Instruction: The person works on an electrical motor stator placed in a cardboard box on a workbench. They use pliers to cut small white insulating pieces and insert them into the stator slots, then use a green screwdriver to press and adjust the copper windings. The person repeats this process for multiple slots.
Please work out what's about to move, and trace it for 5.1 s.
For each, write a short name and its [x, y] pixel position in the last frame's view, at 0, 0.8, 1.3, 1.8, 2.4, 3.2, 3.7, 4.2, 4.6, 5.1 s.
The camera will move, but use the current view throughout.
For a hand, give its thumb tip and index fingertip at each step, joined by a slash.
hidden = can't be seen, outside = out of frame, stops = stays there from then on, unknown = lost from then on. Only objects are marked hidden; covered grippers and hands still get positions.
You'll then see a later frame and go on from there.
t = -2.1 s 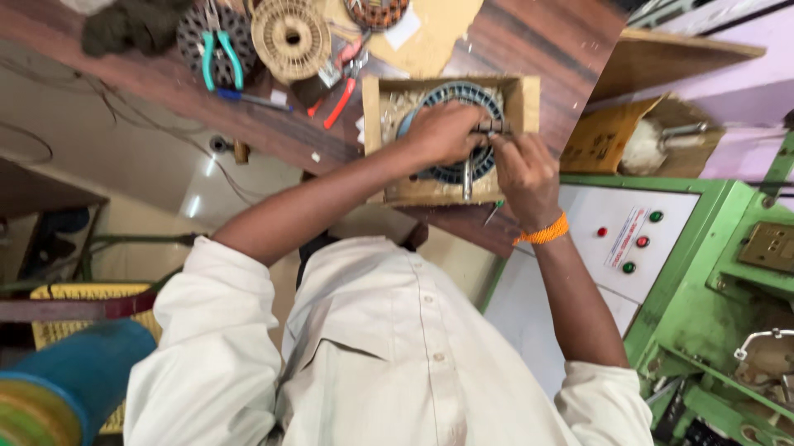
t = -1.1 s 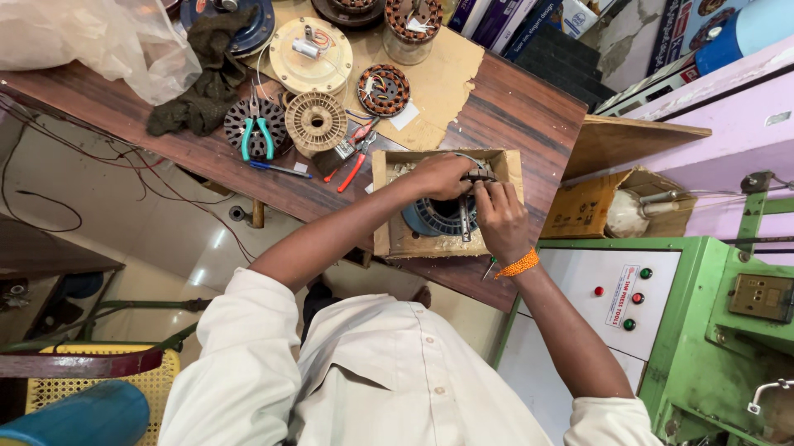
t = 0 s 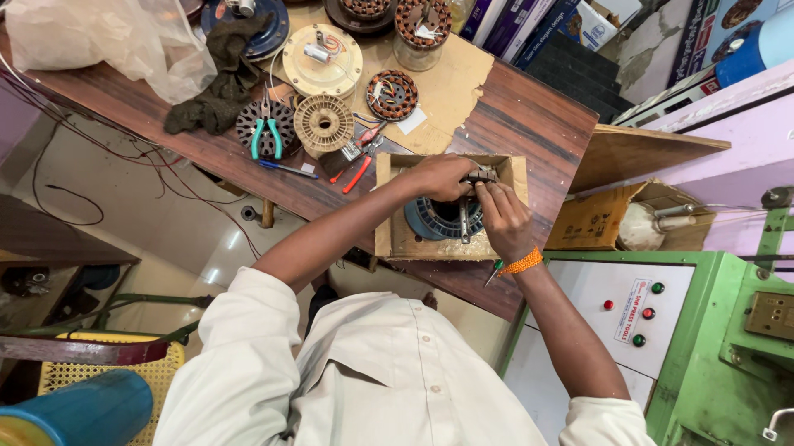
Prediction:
copper-wound stator with metal shaft: [474, 177] [474, 181] [467, 199] [457, 205] [454, 206] stops
left hand: [469, 191]/[473, 179] [466, 194]/[475, 177] [461, 204]/[478, 191] [453, 220]/[458, 189] [455, 215]/[452, 191] [451, 217]/[451, 194] [454, 221]/[449, 193] [453, 215]/[449, 193] [453, 216]/[452, 194] [448, 222]/[449, 199]
right hand: [488, 196]/[481, 181] [485, 203]/[480, 185] [470, 208]/[478, 200] [458, 214]/[474, 192] [458, 214]/[474, 192] [460, 215]/[472, 196] [458, 214]/[470, 196] [459, 216]/[470, 198] [459, 215]/[470, 198] [464, 221]/[471, 201]

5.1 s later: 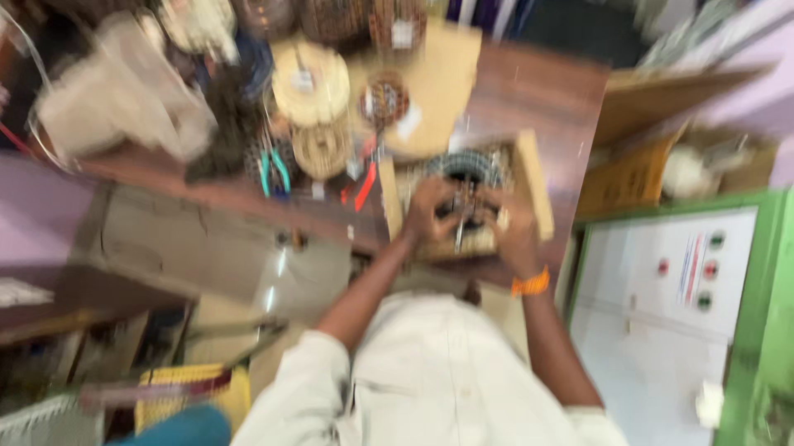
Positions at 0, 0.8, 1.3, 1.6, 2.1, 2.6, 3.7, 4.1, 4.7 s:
copper-wound stator with metal shaft: [465, 204] [468, 206] [469, 208] [469, 205] [466, 210] [464, 207] [468, 203] [466, 204] [471, 177]
left hand: [464, 216]/[460, 193] [474, 216]/[467, 192] [473, 219]/[466, 196] [473, 215]/[467, 191] [464, 221]/[476, 195] [458, 217]/[471, 198] [463, 212]/[468, 198] [460, 210]/[466, 194] [465, 189]/[468, 169]

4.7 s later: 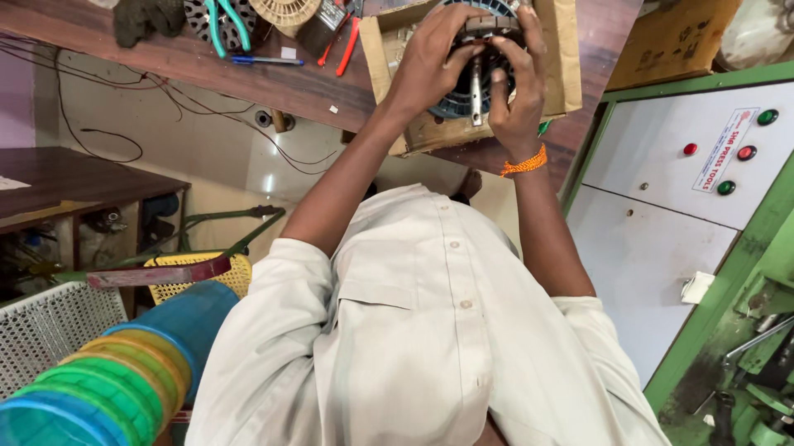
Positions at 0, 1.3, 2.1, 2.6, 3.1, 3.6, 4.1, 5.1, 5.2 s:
copper-wound stator with metal shaft: [484, 30] [476, 81] [462, 74] [468, 76] [475, 80] [476, 82] [476, 84] [474, 81] [476, 78]
green-handled screwdriver: [543, 128] [543, 128] [543, 128] [571, 128] [655, 122] [531, 71] [502, 80] [492, 92] [495, 79]
left hand: [475, 49]/[480, 17] [477, 90]/[472, 59] [443, 89]/[460, 58] [462, 97]/[463, 58] [471, 93]/[469, 70] [470, 100]/[484, 62] [476, 101]/[494, 69] [480, 99]/[495, 57] [477, 94]/[491, 48]
right hand: [501, 65]/[500, 36] [483, 89]/[490, 63] [583, 112]/[577, 112] [567, 127]/[576, 115] [660, 130]/[668, 126] [537, 89]/[575, 55] [511, 99]/[525, 75] [503, 87]/[510, 66] [507, 84]/[514, 62]

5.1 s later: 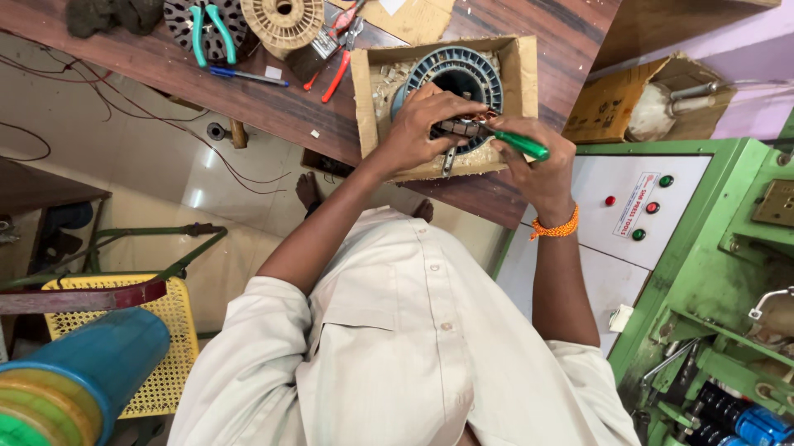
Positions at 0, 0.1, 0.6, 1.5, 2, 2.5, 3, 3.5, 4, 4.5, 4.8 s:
copper-wound stator with metal shaft: [459, 125] [462, 123] [466, 104] [466, 92] [467, 92] [465, 91] [459, 96] [456, 97] [463, 93] stops
green-handled screwdriver: [514, 141] [516, 130] [538, 138] [522, 92] [522, 85] [523, 93] [604, 124] [591, 125] [566, 96] [521, 74] [526, 103]
left hand: [462, 141]/[481, 107] [460, 137]/[479, 99] [464, 119]/[475, 90] [472, 109]/[482, 81] [472, 108]/[480, 80] [465, 107]/[474, 81] [453, 106]/[461, 79] [449, 109]/[457, 72] [463, 105]/[469, 70] [470, 108]/[472, 74] [469, 107]/[478, 79]
right hand: [489, 134]/[498, 117] [492, 132]/[501, 114] [512, 138]/[523, 125] [497, 96]/[504, 82] [493, 89]/[502, 80] [500, 95]/[503, 84] [602, 121]/[592, 109] [591, 123]/[583, 114] [549, 94]/[549, 85] [494, 78]/[501, 67] [500, 98]/[506, 92]

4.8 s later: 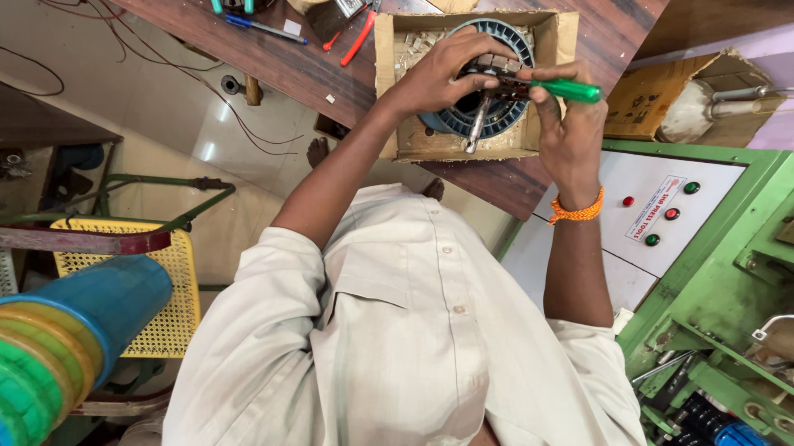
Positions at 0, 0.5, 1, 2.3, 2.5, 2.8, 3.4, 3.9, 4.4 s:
copper-wound stator with metal shaft: [493, 77] [494, 78] [495, 76] [503, 91] [505, 91] [501, 94] [496, 93] [504, 90] [504, 90]
green-handled screwdriver: [558, 89] [588, 99] [576, 87] [526, 160] stops
left hand: [496, 87]/[510, 57] [496, 86]/[512, 46] [491, 86]/[509, 49] [468, 109]/[490, 70] [468, 107]/[487, 74] [462, 101]/[485, 76] [454, 109]/[476, 86] [442, 110]/[436, 54] [298, 97]/[301, 91]
right hand: [531, 80]/[538, 74] [567, 91]/[574, 82] [549, 82]/[558, 70] [572, 148]/[570, 150] [556, 127]/[559, 116] [487, 106]/[500, 64] [494, 116]/[494, 70] [533, 122]/[542, 99] [538, 175]/[531, 177]

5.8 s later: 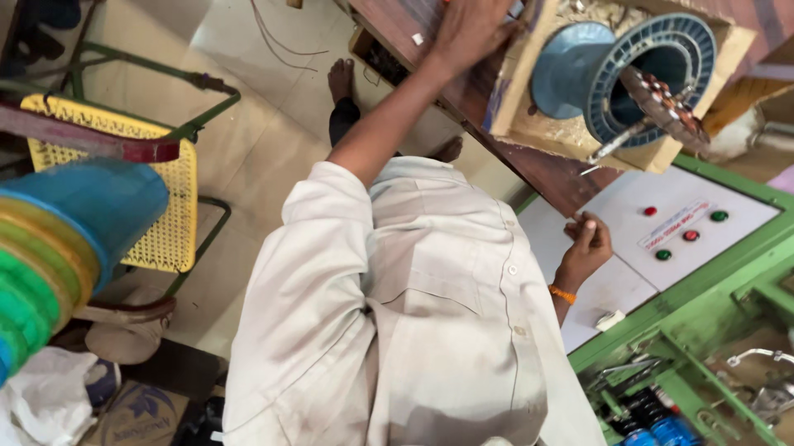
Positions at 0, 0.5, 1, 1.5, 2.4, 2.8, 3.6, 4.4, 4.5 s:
green-handled screwdriver: [612, 169] [612, 169] [612, 169] [612, 169] [612, 169] [612, 169] [645, 159] [683, 82] [683, 82]
small white insulating piece: [417, 38] [417, 38] [417, 38] [417, 38] [420, 46] [409, 45] [384, 45] [418, 20] [436, 22]
small metal scissors: [633, 128] [633, 128] [633, 128] [633, 128] [633, 128] [633, 128] [633, 128] [586, 178] [582, 186]
right hand: [592, 220]/[583, 214] [621, 204]/[616, 196] [606, 201]/[602, 193] [586, 195]/[581, 188] [580, 206]/[576, 201] [602, 178]/[606, 171] [613, 164]/[618, 163] [576, 182]/[599, 170] [570, 194]/[597, 181]

